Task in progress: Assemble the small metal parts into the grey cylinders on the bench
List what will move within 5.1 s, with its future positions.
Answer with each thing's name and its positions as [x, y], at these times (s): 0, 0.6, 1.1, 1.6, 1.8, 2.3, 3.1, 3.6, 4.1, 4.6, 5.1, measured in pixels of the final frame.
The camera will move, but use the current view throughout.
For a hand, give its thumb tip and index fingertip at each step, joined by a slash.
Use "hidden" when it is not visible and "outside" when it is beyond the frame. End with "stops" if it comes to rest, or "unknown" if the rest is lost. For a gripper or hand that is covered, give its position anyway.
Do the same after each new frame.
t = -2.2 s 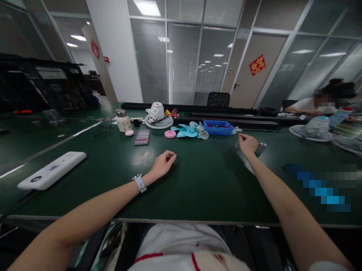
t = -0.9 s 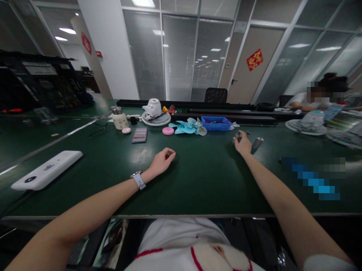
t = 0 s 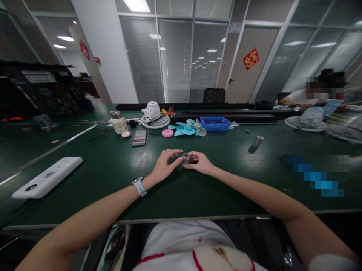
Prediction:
grey metal cylinder: [186, 158] [185, 159] [242, 136] [242, 138] [242, 138] [242, 138] [242, 138] [242, 138] [195, 151] [182, 161] [217, 134]
left hand: [182, 159]/[183, 153] [180, 155]/[180, 155] [179, 164]/[180, 162] [173, 152]/[173, 153] [173, 153]/[173, 154] [174, 154]/[174, 155] [174, 155]/[174, 155] [175, 155]/[174, 155] [182, 159]/[182, 152] [180, 154]/[182, 155] [178, 164]/[178, 161]
right hand: [184, 168]/[184, 158] [183, 167]/[186, 160] [236, 137]/[241, 136] [202, 148]/[201, 140] [181, 171]/[174, 166] [218, 136]/[216, 134] [244, 134]/[243, 132] [238, 139]/[243, 133] [194, 153]/[196, 139] [179, 169]/[178, 150] [213, 137]/[220, 124]

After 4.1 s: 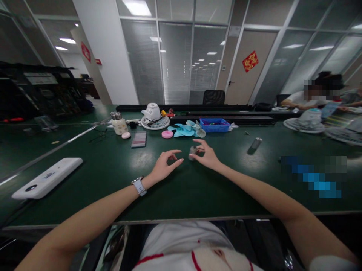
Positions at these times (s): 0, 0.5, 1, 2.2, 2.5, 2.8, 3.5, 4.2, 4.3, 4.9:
grey metal cylinder: [193, 152] [180, 161] [215, 135] [234, 138] [234, 138] [234, 138] [217, 139] [180, 162] [181, 162] [235, 136]
left hand: [181, 160]/[181, 152] [179, 155]/[181, 155] [177, 164]/[177, 161] [167, 152]/[169, 152] [168, 153]/[169, 152] [168, 154]/[169, 153] [175, 156]/[174, 153] [176, 153]/[177, 153] [175, 156]/[175, 156] [175, 158]/[174, 158]
right hand: [192, 154]/[194, 140] [178, 170]/[177, 150] [212, 138]/[218, 125] [195, 154]/[187, 152] [235, 128]/[233, 126] [235, 132]/[233, 130] [213, 142]/[215, 136] [177, 171]/[178, 148] [179, 169]/[181, 147] [231, 136]/[238, 129]

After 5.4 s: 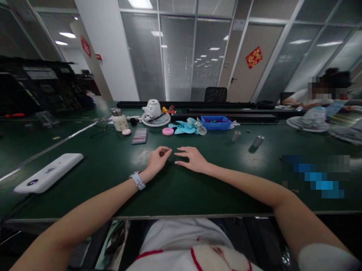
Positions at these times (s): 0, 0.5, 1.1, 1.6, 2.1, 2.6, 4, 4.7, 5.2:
grey metal cylinder: [236, 136] [236, 136] [236, 136] [237, 135] [236, 132] [235, 133] [185, 149] [198, 139] [226, 127]
left hand: [171, 150]/[170, 151] [172, 152]/[171, 152] [174, 153]/[172, 153] [176, 153]/[174, 153] [169, 139]/[167, 140] [171, 141]/[170, 142] [189, 145]/[189, 144] [180, 149]/[181, 148] [176, 142]/[177, 139]
right hand: [177, 162]/[174, 154] [223, 129]/[223, 129] [238, 130]/[238, 130] [232, 136]/[236, 134] [232, 136]/[236, 136] [232, 137]/[236, 137] [184, 153]/[185, 149] [197, 145]/[197, 140] [224, 131]/[231, 127]

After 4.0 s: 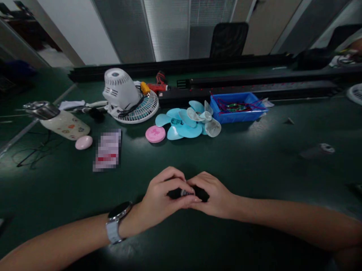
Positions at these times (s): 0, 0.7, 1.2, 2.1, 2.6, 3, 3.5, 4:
grey metal cylinder: [187, 193] [212, 171] [260, 127] [256, 129] [256, 129] [256, 129] [226, 151] [187, 187]
left hand: [195, 198]/[194, 192] [176, 189]/[178, 183] [169, 174]/[171, 161] [157, 159]/[157, 155] [158, 159]/[157, 155] [158, 160]/[157, 155] [167, 174]/[167, 160] [186, 193]/[192, 187]
right hand: [185, 207]/[187, 192] [209, 179]/[208, 165] [253, 131]/[266, 121] [252, 128]/[251, 125] [268, 122]/[268, 121] [262, 127]/[264, 122] [224, 158]/[222, 146] [185, 201]/[182, 186]

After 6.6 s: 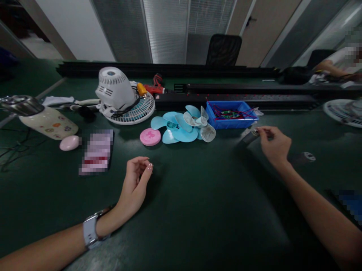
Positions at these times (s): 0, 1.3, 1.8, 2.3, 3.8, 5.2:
grey metal cylinder: [251, 136] [184, 194] [198, 176] [251, 133] [249, 134] [191, 215]
small metal ring: [256, 130] [187, 193] [174, 189] [171, 189] [254, 127] hidden
left hand: [151, 167]/[147, 159] [183, 195]/[187, 190] [171, 190]/[174, 186] [157, 171]/[159, 165] [154, 167]/[151, 160] [193, 216]/[192, 204]
right hand: [259, 129]/[258, 129] [179, 207]/[176, 189] [195, 185]/[193, 168] [245, 134]/[253, 127] [256, 129]/[254, 126] [184, 224]/[181, 201]

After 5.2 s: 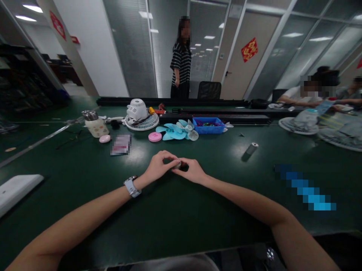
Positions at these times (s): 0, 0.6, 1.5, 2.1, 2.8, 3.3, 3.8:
grey metal cylinder: [177, 165] [216, 140] [225, 140] [225, 140] [225, 140] [225, 140] [174, 173]
left hand: [177, 161]/[178, 161] [162, 163]/[164, 157] [154, 155]/[154, 154] [155, 156]/[154, 155] [156, 156]/[155, 155] [158, 158]/[155, 154] [173, 170]/[176, 164]
right hand: [173, 172]/[173, 163] [210, 142]/[214, 140] [201, 147]/[206, 137] [206, 134]/[205, 133] [228, 133]/[228, 134] [218, 140]/[222, 138] [171, 178]/[170, 167]

